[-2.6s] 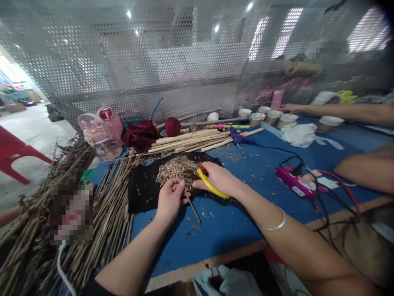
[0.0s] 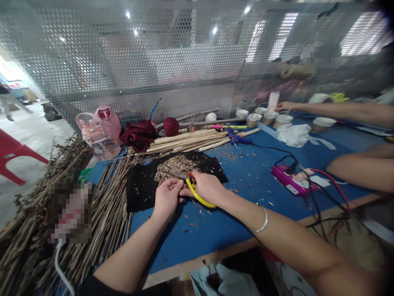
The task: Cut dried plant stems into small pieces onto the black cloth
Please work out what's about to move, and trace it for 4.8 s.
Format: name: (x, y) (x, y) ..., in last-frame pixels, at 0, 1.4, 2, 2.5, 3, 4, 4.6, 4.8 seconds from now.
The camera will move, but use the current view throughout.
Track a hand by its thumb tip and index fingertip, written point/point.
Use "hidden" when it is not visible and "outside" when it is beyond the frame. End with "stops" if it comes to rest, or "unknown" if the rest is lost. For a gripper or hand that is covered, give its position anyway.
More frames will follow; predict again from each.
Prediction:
left hand: (185, 179)/(183, 183) (185, 181)/(180, 186) (182, 179)/(180, 182) (181, 179)/(183, 183) (187, 182)/(188, 189) (184, 180)/(182, 185) (186, 182)/(186, 185) (186, 182)/(186, 186)

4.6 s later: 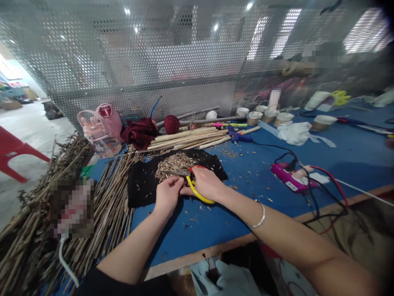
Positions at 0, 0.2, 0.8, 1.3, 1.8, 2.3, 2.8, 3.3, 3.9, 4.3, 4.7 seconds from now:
left hand: (186, 178)/(186, 182) (187, 178)/(187, 183) (181, 176)/(182, 180) (181, 176)/(184, 180) (173, 172)/(173, 168) (183, 176)/(186, 182) (185, 177)/(186, 185) (184, 177)/(184, 181) (185, 176)/(185, 177) (184, 175)/(183, 180) (185, 177)/(185, 183)

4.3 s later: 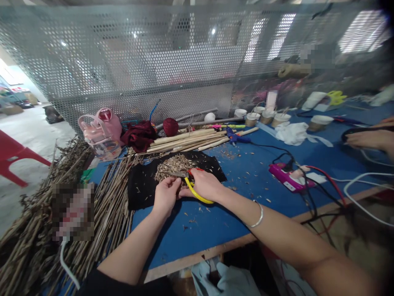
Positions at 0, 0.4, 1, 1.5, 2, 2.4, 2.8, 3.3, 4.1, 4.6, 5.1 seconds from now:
left hand: (183, 177)/(182, 182) (184, 179)/(184, 185) (182, 178)/(180, 181) (183, 177)/(182, 178) (182, 178)/(181, 182) (183, 179)/(181, 183) (179, 177)/(180, 179) (182, 179)/(184, 179) (181, 180)/(182, 180) (181, 178)/(181, 175) (180, 178)/(176, 175)

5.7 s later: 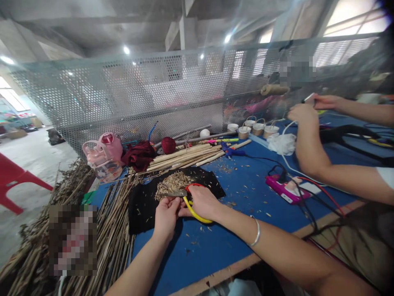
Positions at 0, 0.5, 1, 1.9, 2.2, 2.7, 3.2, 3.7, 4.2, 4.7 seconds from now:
yellow and red handled scissors: (185, 196) (186, 198) (192, 191) (204, 169) (195, 177) (188, 192) (187, 195) (186, 198) (188, 196) (188, 195)
left hand: (182, 197)/(179, 196) (181, 197)/(178, 199) (178, 197)/(177, 195) (170, 192)/(168, 189) (174, 194)/(173, 189) (176, 194)/(178, 195) (179, 196)/(181, 198) (178, 196)/(180, 201) (178, 195)/(178, 197) (177, 195)/(176, 197)
right hand: (180, 214)/(189, 196) (182, 208)/(192, 198) (186, 203)/(196, 198) (207, 176)/(209, 171) (191, 183)/(198, 182) (184, 214)/(190, 190) (182, 215)/(190, 192) (180, 215)/(191, 198) (182, 207)/(194, 198) (183, 212)/(193, 194)

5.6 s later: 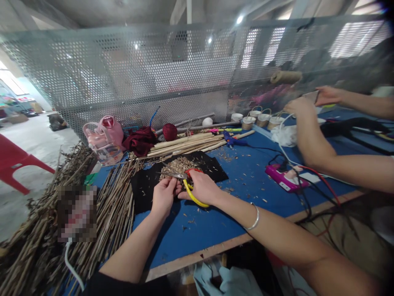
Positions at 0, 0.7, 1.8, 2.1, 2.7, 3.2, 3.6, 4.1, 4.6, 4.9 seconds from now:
yellow and red handled scissors: (186, 179) (187, 181) (186, 178) (187, 180) (187, 182) (190, 170) (191, 167) (190, 168) (185, 179) (185, 180)
left hand: (178, 177)/(178, 181) (179, 177)/(179, 184) (178, 177)/(179, 181) (179, 179)/(179, 182) (178, 179)/(179, 182) (183, 182)/(180, 182) (188, 186)/(187, 185) (184, 181)/(185, 186) (174, 176)/(176, 178) (174, 176)/(177, 176)
right hand: (179, 196)/(189, 180) (181, 195)/(192, 185) (182, 197)/(190, 178) (180, 196)/(191, 180) (181, 195)/(192, 185) (183, 180)/(190, 178) (185, 181)/(189, 177) (184, 181)/(190, 177) (180, 197)/(188, 181) (179, 197)/(187, 181)

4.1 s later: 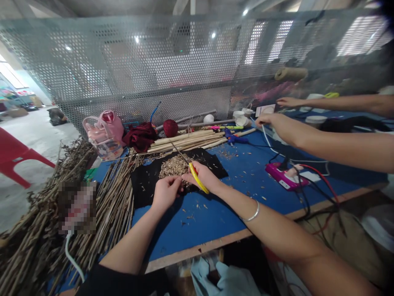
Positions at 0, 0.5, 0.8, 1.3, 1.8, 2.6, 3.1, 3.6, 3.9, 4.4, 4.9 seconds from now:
yellow and red handled scissors: (190, 164) (185, 175) (185, 176) (185, 177) (185, 176) (190, 169) (205, 153) (201, 159) (201, 157) (202, 156) (194, 156)
thin dried plant stem: hidden hidden hidden hidden hidden hidden hidden hidden (130, 177) (147, 177) (192, 201)
left hand: (183, 177)/(185, 182) (174, 172)/(176, 174) (174, 172)/(177, 173) (173, 172)/(177, 175) (176, 173)/(179, 177) (177, 174)/(177, 178) (172, 175)/(171, 169) unknown
right hand: (184, 178)/(190, 173) (179, 193)/(188, 177) (178, 193)/(187, 177) (177, 193)/(186, 181) (176, 193)/(188, 177) (182, 179)/(193, 172) (198, 159)/(206, 160) (194, 165)/(204, 162) (194, 165)/(205, 162) (197, 162)/(205, 161) (184, 167)/(189, 165)

